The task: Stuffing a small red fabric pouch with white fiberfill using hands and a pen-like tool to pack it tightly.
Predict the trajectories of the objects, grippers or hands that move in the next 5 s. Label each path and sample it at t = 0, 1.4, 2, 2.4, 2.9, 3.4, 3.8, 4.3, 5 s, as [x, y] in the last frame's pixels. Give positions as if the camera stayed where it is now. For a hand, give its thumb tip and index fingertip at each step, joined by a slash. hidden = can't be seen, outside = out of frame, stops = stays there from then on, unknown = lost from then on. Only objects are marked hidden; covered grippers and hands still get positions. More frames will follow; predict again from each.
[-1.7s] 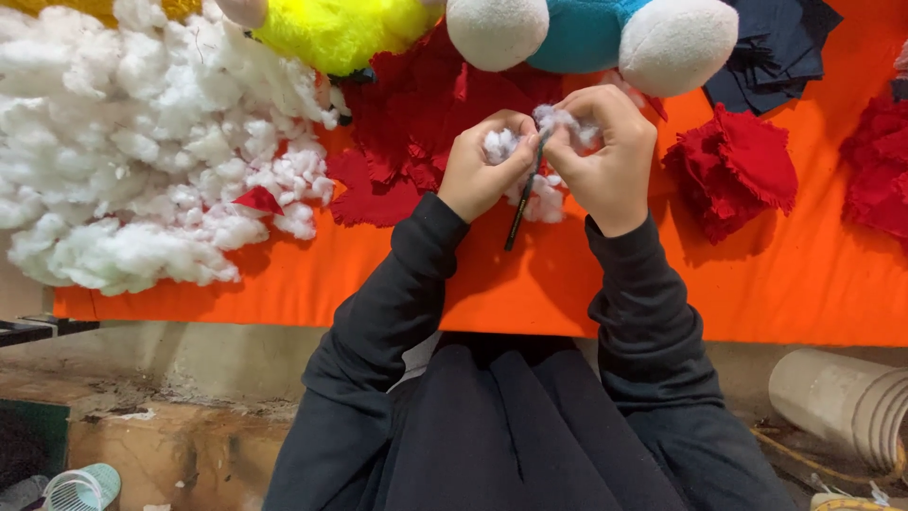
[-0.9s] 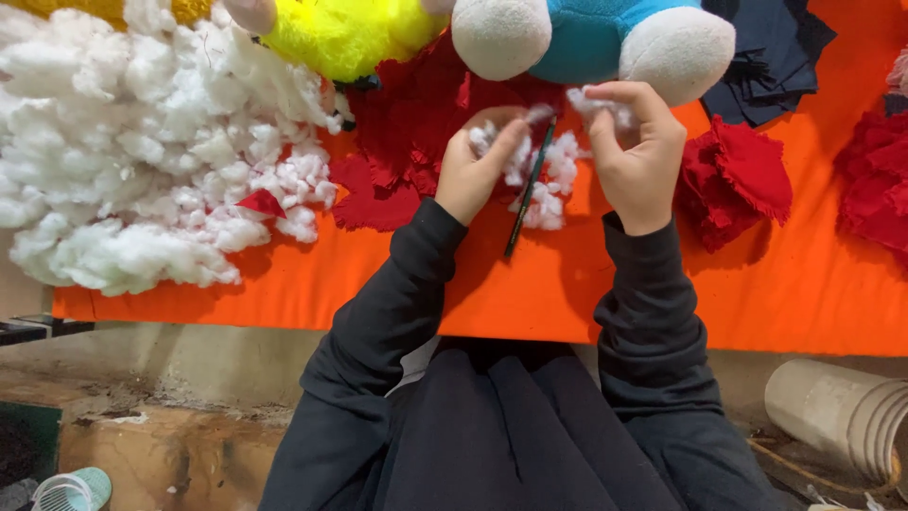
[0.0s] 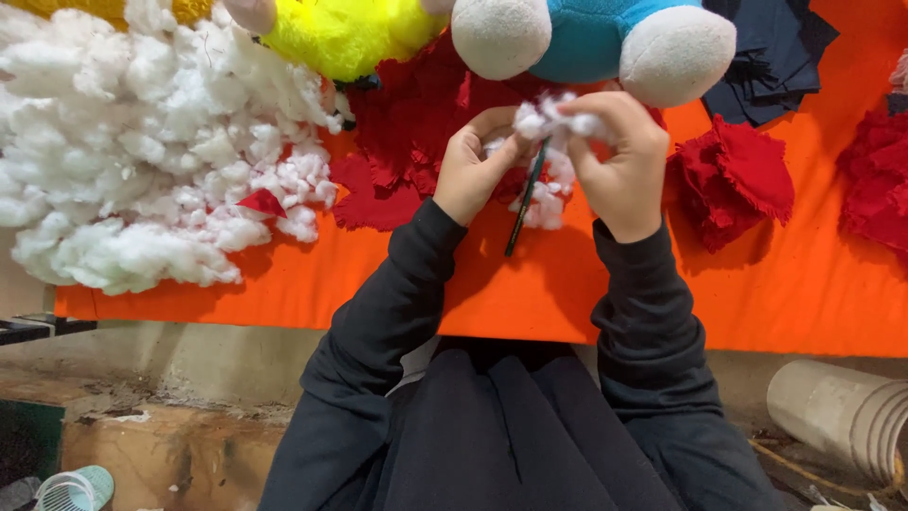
white fiberfill tuft: [553, 121] [613, 109] [555, 123] [548, 128] [579, 111] [530, 131] [555, 104] [690, 89] [662, 121]
left hand: [525, 137]/[530, 115] [513, 124]/[520, 112] [518, 133]/[524, 96] [523, 135]/[521, 95] [537, 153]/[535, 108] [534, 143]/[524, 102] [513, 130]/[505, 103] [516, 124]/[510, 102] [485, 138]/[463, 81]
right hand: [574, 125]/[559, 110] [613, 105]/[601, 88] [576, 125]/[562, 105] [534, 144]/[534, 111] [575, 116]/[580, 91] [552, 142]/[557, 129] [576, 104]/[600, 75] [675, 92]/[681, 78] [725, 99]/[662, 108]

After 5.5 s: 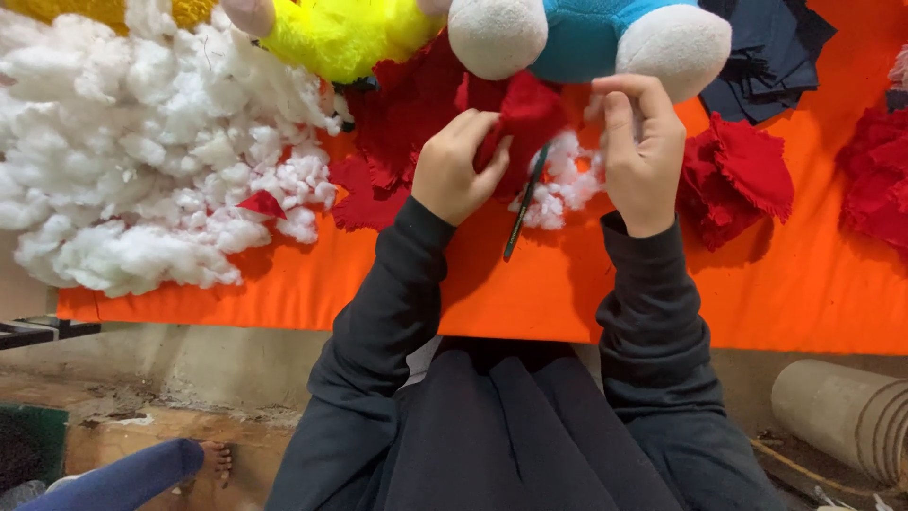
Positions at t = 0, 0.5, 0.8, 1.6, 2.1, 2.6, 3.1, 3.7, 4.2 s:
red fabric pouch: [511, 116] [543, 130] [542, 134] [510, 121] [575, 116] [553, 108] [550, 105] [536, 108] [520, 117]
white fiberfill tuft: [633, 125] hidden hidden [595, 151] [607, 151] [590, 156] [574, 161] [563, 165] [598, 149]
left hand: [505, 138]/[504, 124] [516, 140]/[537, 139] [512, 148]/[531, 159] [491, 127]/[497, 143] [548, 159]/[545, 123] [530, 140]/[532, 131] [529, 136]/[536, 137] [528, 137]/[533, 138] [517, 130]/[518, 131]
right hand: [617, 92]/[597, 88] [592, 116]/[577, 125] [571, 126]/[566, 136] [554, 139]/[550, 143] [563, 131]/[572, 131] [538, 142]/[536, 150] [539, 136]/[534, 144] [539, 141]/[541, 154] [592, 169]/[615, 135]

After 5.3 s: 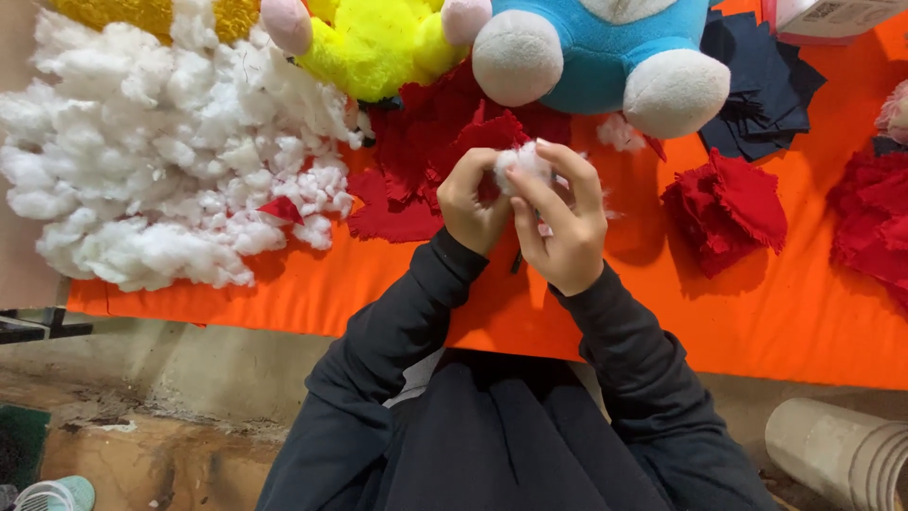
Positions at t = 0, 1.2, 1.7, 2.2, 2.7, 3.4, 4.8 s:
red fabric pouch: [497, 135] [497, 133] [514, 138] [527, 143] [503, 127] [524, 139] [523, 146]
white fiberfill tuft: [519, 168] [546, 157] [563, 174] [577, 188] [547, 169] [570, 182] [572, 195]
left hand: [518, 165]/[511, 164] [529, 166]/[530, 161] [548, 183]/[548, 176] [558, 190]/[560, 187] [526, 172]/[529, 166] [551, 185]/[554, 179] [561, 194]/[565, 190]
right hand: [521, 189]/[511, 164] [547, 165]/[553, 155] [551, 176]/[556, 159] [571, 181]/[569, 169] [534, 178]/[534, 167] [549, 177]/[545, 161] [564, 177]/[550, 147]

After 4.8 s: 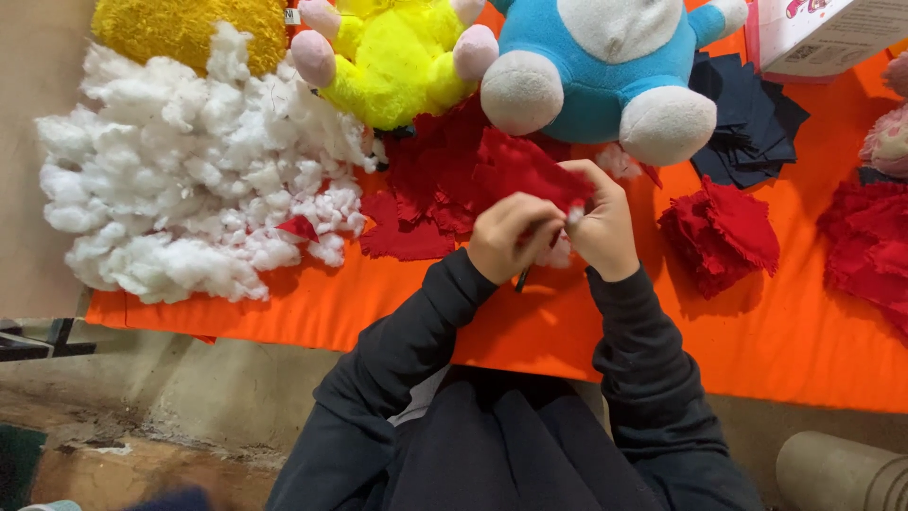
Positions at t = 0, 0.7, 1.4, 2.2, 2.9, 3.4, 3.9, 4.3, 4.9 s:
red fabric pouch: [528, 170] [550, 190] [531, 177] [468, 160] [448, 141] [479, 156] [513, 170] [534, 176] [476, 149]
dark green pencil: [522, 280] [522, 280] [522, 280] [544, 235] [598, 216] [629, 202] [599, 211] [621, 199] [631, 184]
white fiberfill tuft: [575, 216] [586, 197] [599, 177] [526, 142] [462, 131] [533, 158] hidden hidden hidden
left hand: [564, 214]/[567, 210] [538, 200]/[510, 226] [534, 181]/[520, 179] [456, 140]/[455, 139] [430, 135]/[459, 132] [461, 137]/[475, 133] [499, 161]/[505, 154] [534, 171]/[521, 160] [451, 146]/[472, 130]
right hand: [566, 199]/[553, 172] [537, 192]/[543, 185] [531, 208]/[525, 187] [552, 191]/[574, 207] [605, 177]/[623, 183] [575, 189]/[584, 162] [553, 187]/[553, 186] [584, 177]/[590, 193] [719, 189]/[659, 186]

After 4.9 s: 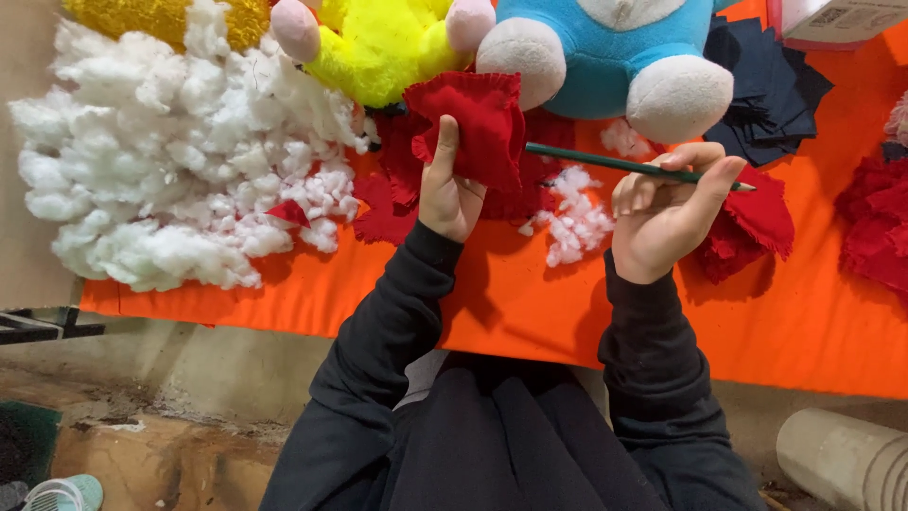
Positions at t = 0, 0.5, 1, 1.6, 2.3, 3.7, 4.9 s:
red fabric pouch: [471, 128] [481, 131] [503, 150] [485, 135] [523, 166] [443, 127] [473, 147]
dark green pencil: [636, 168] [609, 163] [612, 173] [616, 166] [619, 176] [616, 161] [497, 247]
small loose clump of white fiberfill: [572, 216] [572, 216] [572, 216] [572, 216] [572, 216] [572, 216] [576, 169]
left hand: [444, 125]/[467, 107] [465, 123]/[475, 117] [501, 142]/[496, 134] [469, 139]/[480, 139] [531, 161]/[515, 147] [407, 107]/[435, 101] [533, 163]/[493, 117]
right hand: [732, 172]/[667, 169] [660, 158]/[617, 156] [649, 162]/[608, 162] [674, 159]/[632, 162] [648, 161]/[607, 172] [632, 152]/[611, 161] [583, 151]/[581, 133]

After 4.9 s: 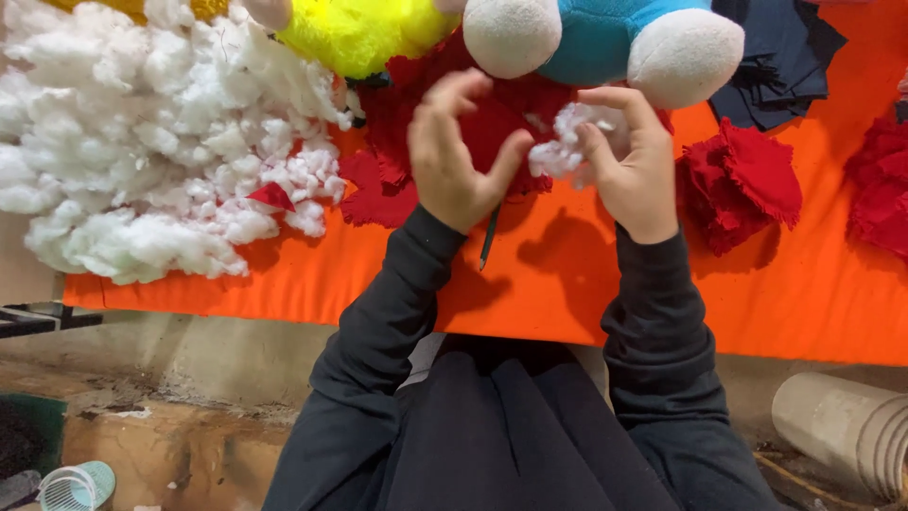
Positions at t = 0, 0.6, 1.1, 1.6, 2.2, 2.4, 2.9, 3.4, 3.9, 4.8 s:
small loose clump of white fiberfill: [575, 139] [655, 116] [618, 125] [613, 128] [552, 146] [553, 135] [518, 122] [544, 118] [533, 136] [538, 141]
left hand: [527, 135]/[482, 84] [563, 192]/[574, 189] [521, 175]/[504, 145] [512, 152]/[499, 152] [548, 160]/[551, 121] [538, 152]/[546, 128] [527, 128]/[525, 116] [531, 129]/[538, 113] [532, 134]/[539, 130] [542, 146]/[539, 131]
right hand: [581, 119]/[579, 99] [715, 105]/[696, 82] [620, 104]/[610, 78] [630, 110]/[611, 146] [565, 180]/[532, 106] [555, 140]/[556, 87] [528, 165]/[567, 80] [579, 119]/[578, 101] [568, 129]/[575, 123] [552, 140]/[553, 133]

